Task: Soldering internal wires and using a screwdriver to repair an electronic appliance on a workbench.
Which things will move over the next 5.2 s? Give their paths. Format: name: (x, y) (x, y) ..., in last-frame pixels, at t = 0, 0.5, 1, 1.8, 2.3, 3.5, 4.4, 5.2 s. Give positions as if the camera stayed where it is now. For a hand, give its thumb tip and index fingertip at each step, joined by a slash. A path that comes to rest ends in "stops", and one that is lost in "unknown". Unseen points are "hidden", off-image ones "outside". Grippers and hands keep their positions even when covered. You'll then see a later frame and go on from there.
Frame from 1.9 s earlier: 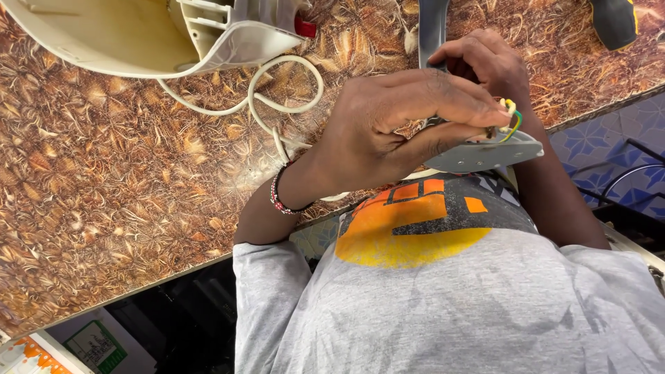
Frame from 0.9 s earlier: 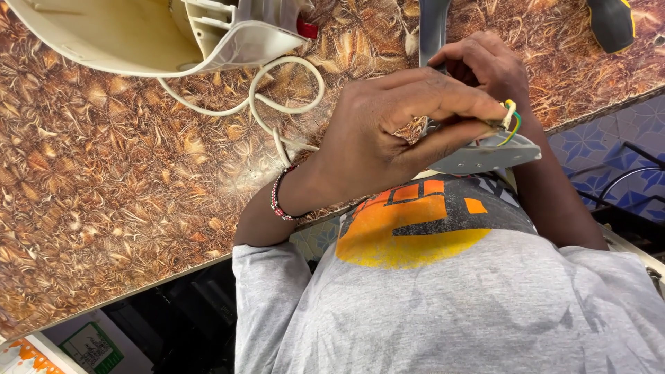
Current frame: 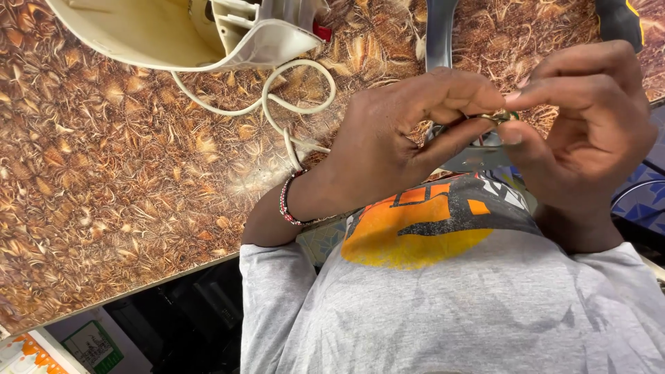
white plastic kettle body: (187, 28) (187, 28) (187, 28) (201, 38) (138, 49) (258, 224) (442, 46) (453, 10)
grey kettle handle with lid and cord: (439, 50) (430, 56) (429, 57) (433, 97) (427, 93) outside outside outside
black and yellow screwdriver: (617, 19) (617, 19) (617, 19) (617, 19) (617, 19) (617, 19) outside outside
left hand: (490, 128)/(498, 100) (480, 128)/(483, 122) (477, 132)/(477, 129) (366, 57)/(310, 13) (257, 20)/outside outside/(216, 223) outside outside
right hand: (510, 123)/(518, 98) (510, 117)/(502, 103) (501, 121)/(494, 105) (570, 79)/(543, 73) (474, 209)/(454, 124) (393, 68)/(377, 8) (607, 24)/outside outside

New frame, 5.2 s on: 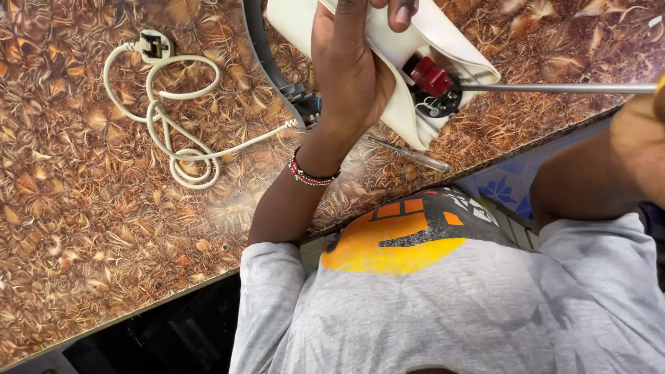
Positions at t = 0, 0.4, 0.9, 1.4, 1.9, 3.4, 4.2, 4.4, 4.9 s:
black and yellow screwdriver: (613, 88) (600, 90) (613, 87) (583, 73) (546, 42) (551, 48) (562, 61) (554, 65) (563, 28)
left hand: outside/(371, 8) outside/(375, 3) outside/(383, 1) outside/(385, 4) outside outside outside/(376, 8) outside outside/(379, 5)
right hand: outside/(641, 132) outside/(628, 130) (661, 89)/(641, 118) outside outside/(621, 5) outside/(639, 36) outside (653, 31)/outside (492, 17)/(507, 13)

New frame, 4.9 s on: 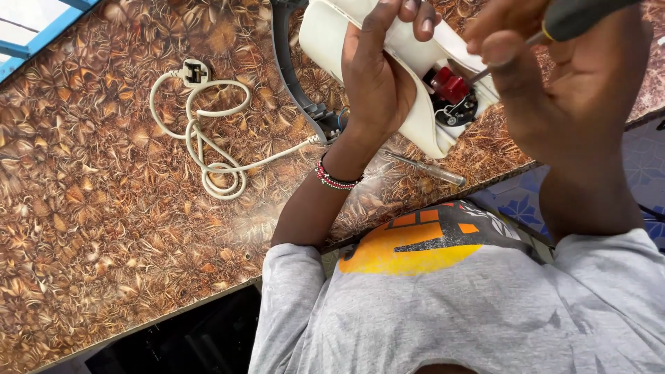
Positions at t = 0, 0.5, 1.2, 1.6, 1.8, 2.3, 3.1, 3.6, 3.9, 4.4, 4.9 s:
black and yellow screwdriver: (551, 29) (601, 61) (595, 78) (602, 91) (613, 88) (613, 82) (613, 72) (610, 61) (613, 59) (600, 64) (577, 63)
left hand: (395, 1)/(395, 23) (395, 1)/(400, 17) outside/(396, 5) outside/(398, 6) outside/(395, 1) outside/(397, 3) (438, 14)/outside (424, 8)/outside (423, 8)/outside (421, 7)/outside (422, 3)/outside
right hand: (494, 28)/(509, 25) (491, 74)/(491, 66) (492, 90)/(487, 67) (514, 92)/(495, 67) (519, 90)/(498, 76) (515, 90)/(485, 73) (590, 65)/(569, 52) (524, 69)/(518, 58) (529, 70)/(515, 61) (522, 72)/(503, 67) (496, 77)/(507, 63)

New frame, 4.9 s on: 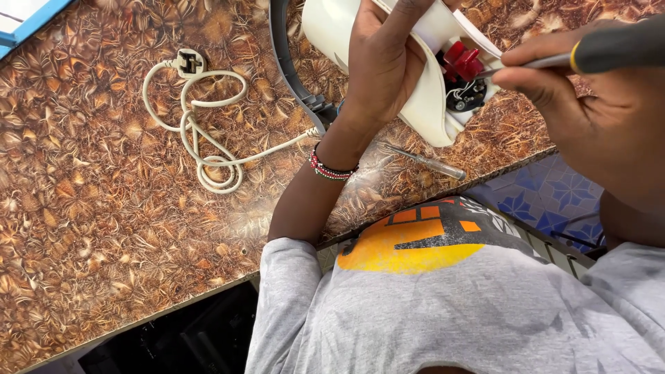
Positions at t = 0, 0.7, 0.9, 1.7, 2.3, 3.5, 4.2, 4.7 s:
black and yellow screwdriver: (580, 57) (587, 68) (587, 65) (602, 54) (595, 112) (612, 101) (573, 69) (606, 51)
right hand: (497, 72)/(509, 57) (524, 71)/(534, 33) (542, 77)/(534, 30) (528, 75)/(536, 22) (505, 91)/(514, 72) (527, 88)/(538, 64) (509, 71)/(538, 71) (516, 59)/(541, 38)

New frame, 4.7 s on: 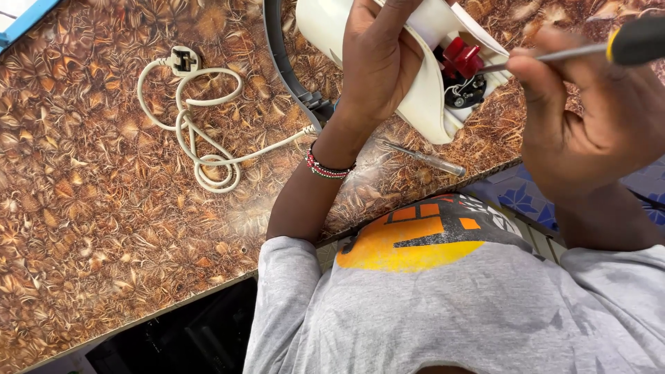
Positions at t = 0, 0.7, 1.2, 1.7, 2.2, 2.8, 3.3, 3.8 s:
black and yellow screwdriver: (613, 47) (619, 78) (607, 91) outside outside outside outside outside
small metal screw: hidden hidden (469, 97) outside outside outside outside outside
right hand: (518, 56)/(544, 33) (592, 69)/(579, 56) (605, 144)/(583, 90) outside outside outside outside outside

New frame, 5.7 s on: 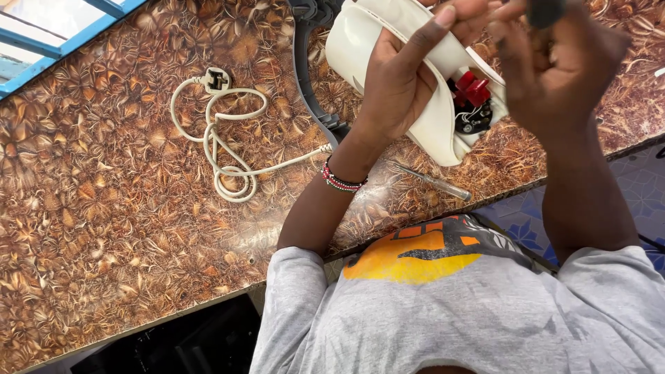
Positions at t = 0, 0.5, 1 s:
white plastic kettle body: (421, 73) (435, 69) (431, 73)
black and yellow screwdriver: (544, 15) (614, 70) (657, 104)
left hand: (447, 17)/(459, 1) (444, 18)/(437, 4) (437, 26)/outside

